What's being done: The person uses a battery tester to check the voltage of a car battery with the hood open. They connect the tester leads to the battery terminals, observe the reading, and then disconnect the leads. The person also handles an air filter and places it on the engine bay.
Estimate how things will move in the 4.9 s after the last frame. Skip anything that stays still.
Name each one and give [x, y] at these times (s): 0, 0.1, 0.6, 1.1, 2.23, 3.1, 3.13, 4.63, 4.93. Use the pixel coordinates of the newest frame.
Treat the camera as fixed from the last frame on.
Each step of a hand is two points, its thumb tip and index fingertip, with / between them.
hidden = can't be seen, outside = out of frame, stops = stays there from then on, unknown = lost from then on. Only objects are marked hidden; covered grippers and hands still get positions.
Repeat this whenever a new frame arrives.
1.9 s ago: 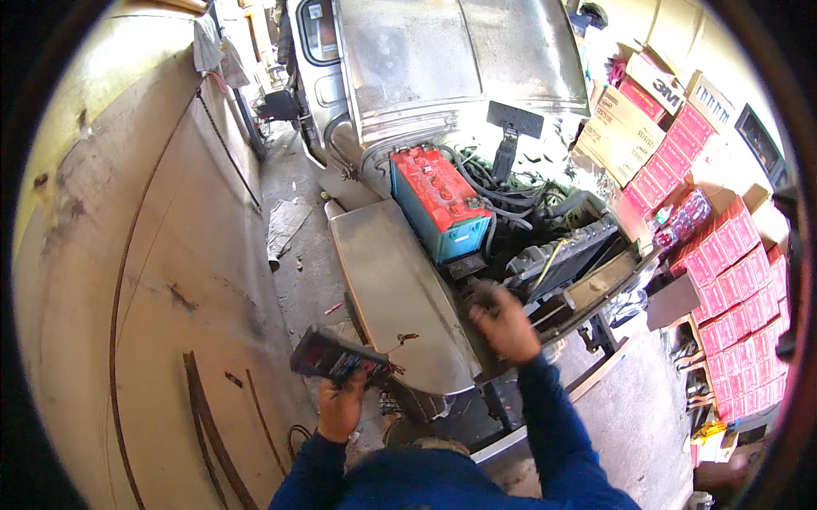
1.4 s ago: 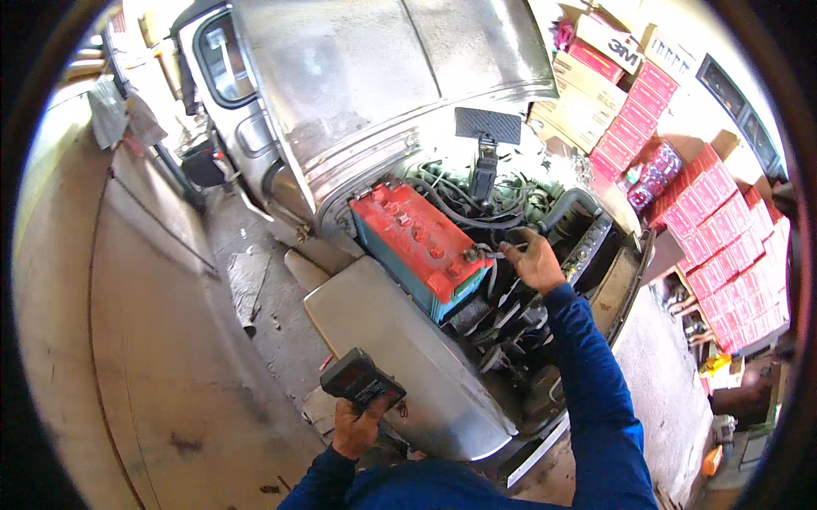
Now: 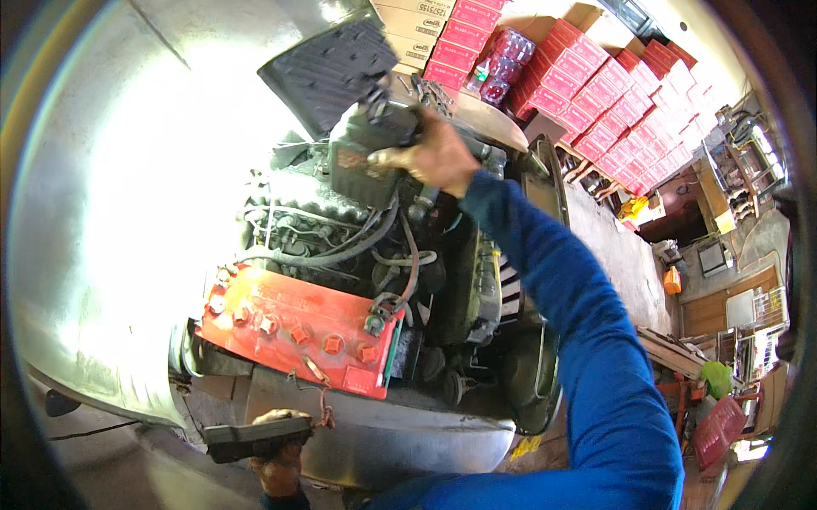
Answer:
handheld battery tester with leads: [258, 437] [252, 442] [292, 509] outside [382, 482] [358, 495] [357, 498] [221, 479] [194, 474]
black LED work light: [354, 112] [413, 109] [598, 248] [588, 255] [553, 261] [563, 271] stops
left hand: [291, 441]/[274, 412] [290, 448]/[273, 414] [329, 501]/[296, 470] outside [413, 471]/[401, 458] [384, 491]/[367, 481] [378, 495]/[360, 483] [224, 489]/[219, 459] [192, 488]/[179, 440]
right hand: [374, 159]/[388, 113] [446, 171]/[451, 112] [586, 302]/[592, 243] [570, 299]/[578, 253] [549, 296]/[551, 253] [602, 289]/[616, 266] [609, 299]/[619, 278] [386, 442]/[394, 438] [371, 407]/[372, 396]

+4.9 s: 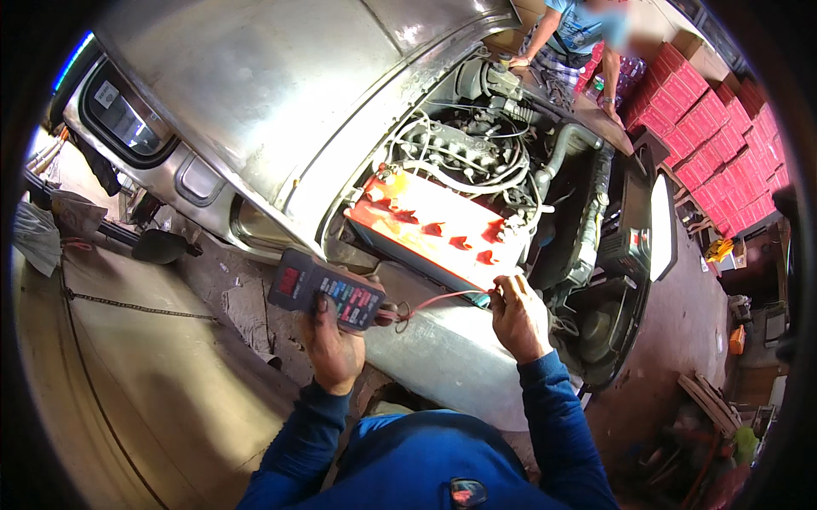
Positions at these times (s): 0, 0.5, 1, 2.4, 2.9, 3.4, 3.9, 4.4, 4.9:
handheld battery tester with leads: [324, 292] [393, 255] [387, 232] [378, 222] [373, 199] [431, 206] [438, 213] [448, 206] [449, 214]
left hand: [319, 300]/[323, 262] [396, 261]/[403, 258] [390, 235]/[397, 233] [382, 227]/[385, 227] [376, 203]/[384, 202] [427, 216]/[420, 209] [439, 224]/[434, 219] [446, 214]/[438, 208] [448, 222]/[444, 216]
right hand: [493, 292]/[496, 282] [433, 215]/[425, 210] [415, 198]/[417, 199] [443, 234]/[446, 229] [399, 273]/[391, 289] [453, 291]/[459, 270] [480, 257]/[474, 260] [498, 257]/[493, 259] [500, 255]/[497, 259]

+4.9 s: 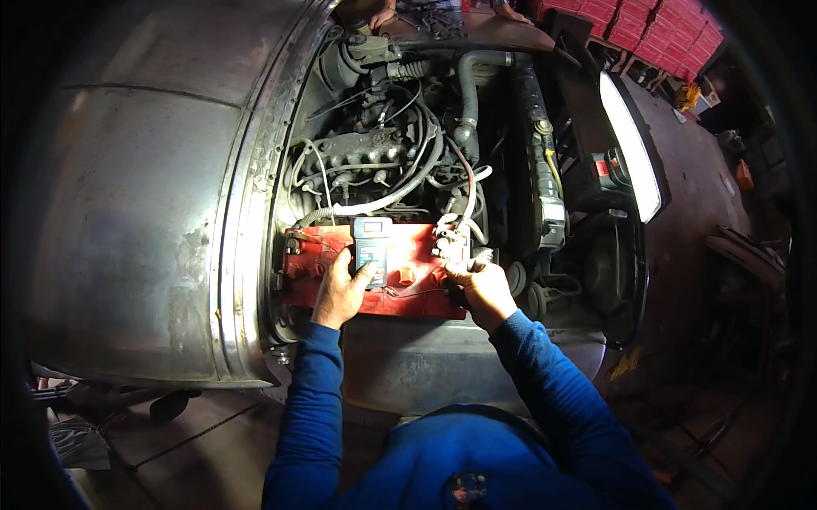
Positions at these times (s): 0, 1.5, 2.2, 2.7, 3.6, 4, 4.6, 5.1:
handheld battery tester with leads: [371, 251] [369, 254] [362, 251] [342, 249] stops
left hand: [374, 264]/[370, 254] [370, 266]/[368, 259] [365, 263]/[363, 251] [347, 261]/[346, 252] [346, 261]/[346, 251] [341, 265]/[344, 255] [335, 274]/[341, 258] [342, 276]/[343, 254]
right hand: [448, 266]/[448, 271] [438, 265]/[443, 266] [449, 271]/[455, 259] [451, 271]/[455, 255] stops

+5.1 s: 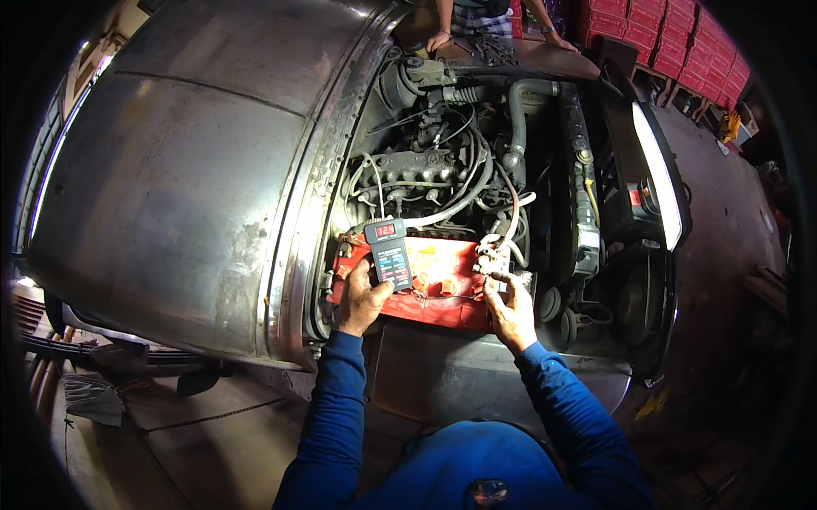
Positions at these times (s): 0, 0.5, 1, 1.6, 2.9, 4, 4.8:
handheld battery tester with leads: [389, 252] [390, 253] [388, 252] [380, 254] [341, 299] [616, 404] [662, 451]
left hand: [388, 281]/[391, 261] [389, 282]/[392, 261] [388, 281]/[393, 263] [386, 282]/[389, 268] [364, 308]/[348, 296] [610, 441]/[613, 401] [667, 386]/[674, 360]
right hand: [486, 286]/[489, 273] [485, 287]/[489, 275] [481, 280]/[491, 286] [485, 283]/[500, 293] [378, 246]/[385, 242] [609, 418]/[596, 385] [654, 455]/[662, 449]

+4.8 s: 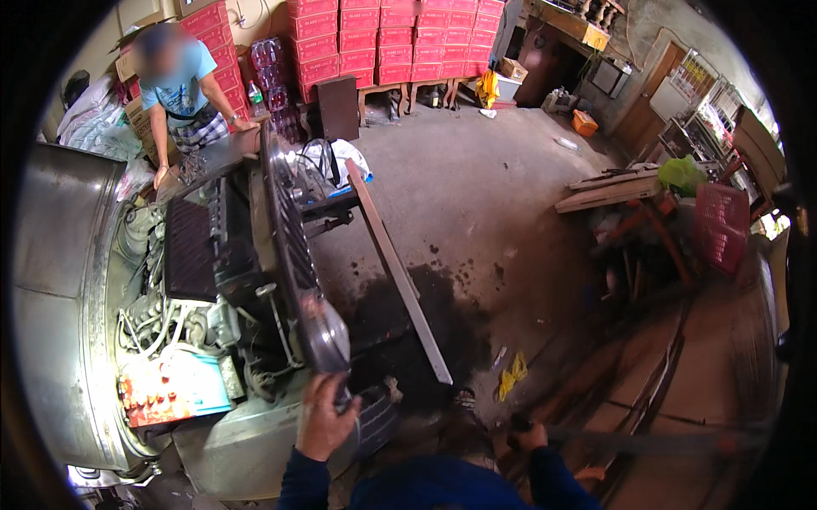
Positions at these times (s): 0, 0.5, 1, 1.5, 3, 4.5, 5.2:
handheld battery tester with leads: [521, 425] [569, 351] [543, 282] [514, 198] [316, 175] hidden hidden
left hand: [356, 403]/[344, 378] [318, 339]/[289, 341] [317, 346]/[299, 355] [297, 135]/[285, 130] [253, 190]/[245, 204] [277, 169]/[280, 179] [273, 173]/[302, 171]
right hand: [509, 434]/[521, 421] [565, 354]/[568, 353] [541, 286]/[540, 277] [512, 201]/[511, 198] [319, 177]/[324, 176] [257, 128]/[255, 132] [161, 170]/[160, 177]

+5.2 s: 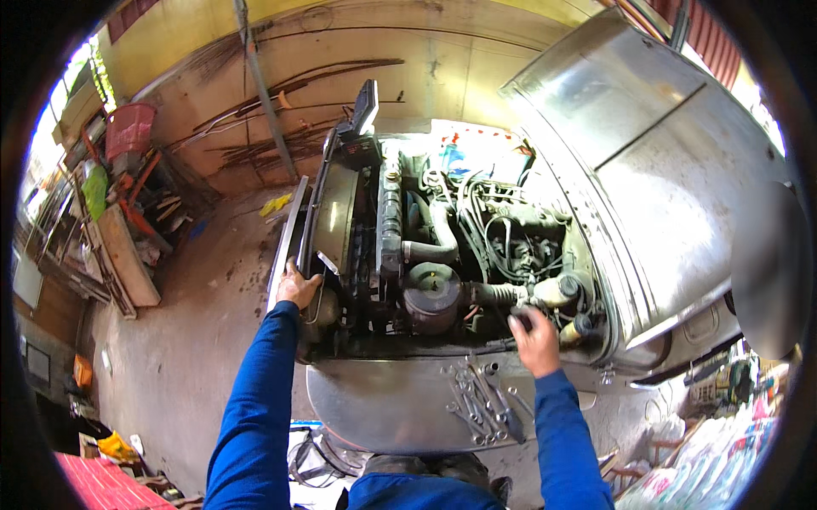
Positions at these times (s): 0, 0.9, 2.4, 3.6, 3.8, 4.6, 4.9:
black LED work light: [361, 121] [360, 121] [462, 245] [444, 242] [454, 245] stops
left hand: [317, 278]/[286, 258] [319, 285]/[294, 272] [436, 303]/[421, 260] [403, 295]/[380, 262] [404, 355]/[392, 336] [392, 357]/[369, 348] [388, 356]/[365, 352]
right hand: [512, 322]/[516, 318] [350, 125]/[369, 131] [491, 253]/[491, 239] [514, 407]/[521, 394] [528, 414]/[535, 401] [536, 395]/[542, 385] [537, 395]/[541, 385]

